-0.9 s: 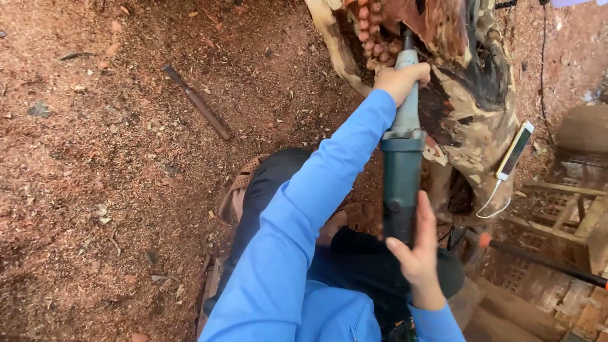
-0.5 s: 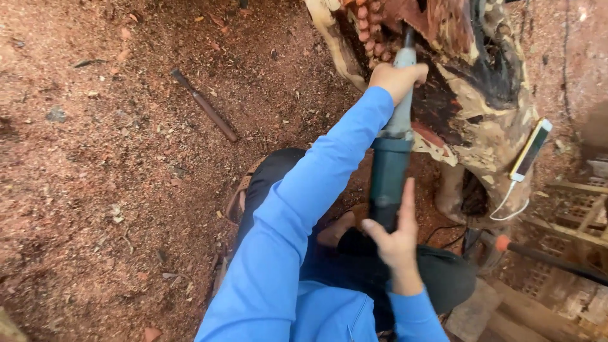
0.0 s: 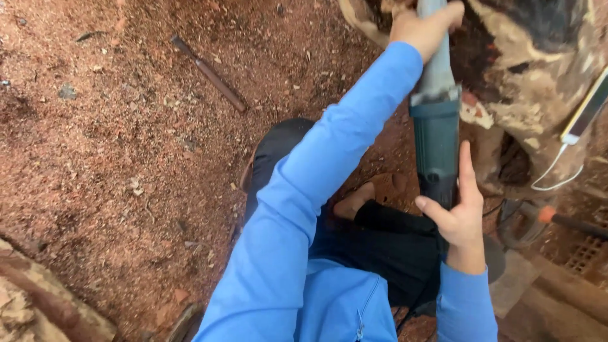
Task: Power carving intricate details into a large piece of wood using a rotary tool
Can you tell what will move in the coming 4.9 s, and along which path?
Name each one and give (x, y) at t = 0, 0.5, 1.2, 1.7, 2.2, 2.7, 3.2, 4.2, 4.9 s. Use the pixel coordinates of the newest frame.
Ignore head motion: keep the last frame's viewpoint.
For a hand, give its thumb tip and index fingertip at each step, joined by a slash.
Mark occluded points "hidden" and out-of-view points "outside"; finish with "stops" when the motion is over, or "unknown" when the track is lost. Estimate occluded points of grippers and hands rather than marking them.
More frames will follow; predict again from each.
green and gray rotary die grinder: (435, 106) (417, 101) (408, 100) (399, 111) (407, 125) (440, 118) (457, 115) (422, 91) (394, 94)
left hand: (458, 15)/(444, 30) (436, 21)/(417, 19) (449, 25)/(397, 16) (421, 33)/(406, 35) (431, 51)/(414, 53) (442, 35)/(412, 33) (449, 30)/(418, 39) (440, 6)/(428, 17) (435, 19)/(426, 27)
right hand: (419, 200)/(464, 144) (401, 185)/(441, 137) (391, 184)/(432, 135) (383, 208)/(427, 153) (407, 249)/(432, 181) (477, 242)/(478, 166) (521, 236)/(498, 162) (412, 205)/(446, 135) (361, 197)/(415, 141)

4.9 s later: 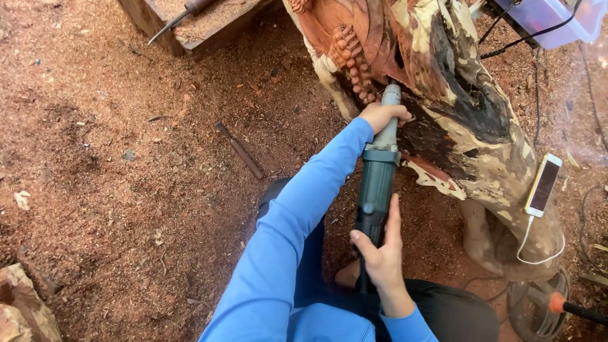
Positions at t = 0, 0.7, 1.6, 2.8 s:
green and gray rotary die grinder: (381, 161) (402, 182) (393, 196) (384, 246)
left hand: (405, 114)/(403, 119) (423, 134)/(408, 137) (417, 153)/(403, 148) (403, 190)/(402, 193)
right hand: (356, 235)/(397, 193) (395, 272)/(415, 223) (368, 253)/(408, 224) (376, 328)/(402, 284)

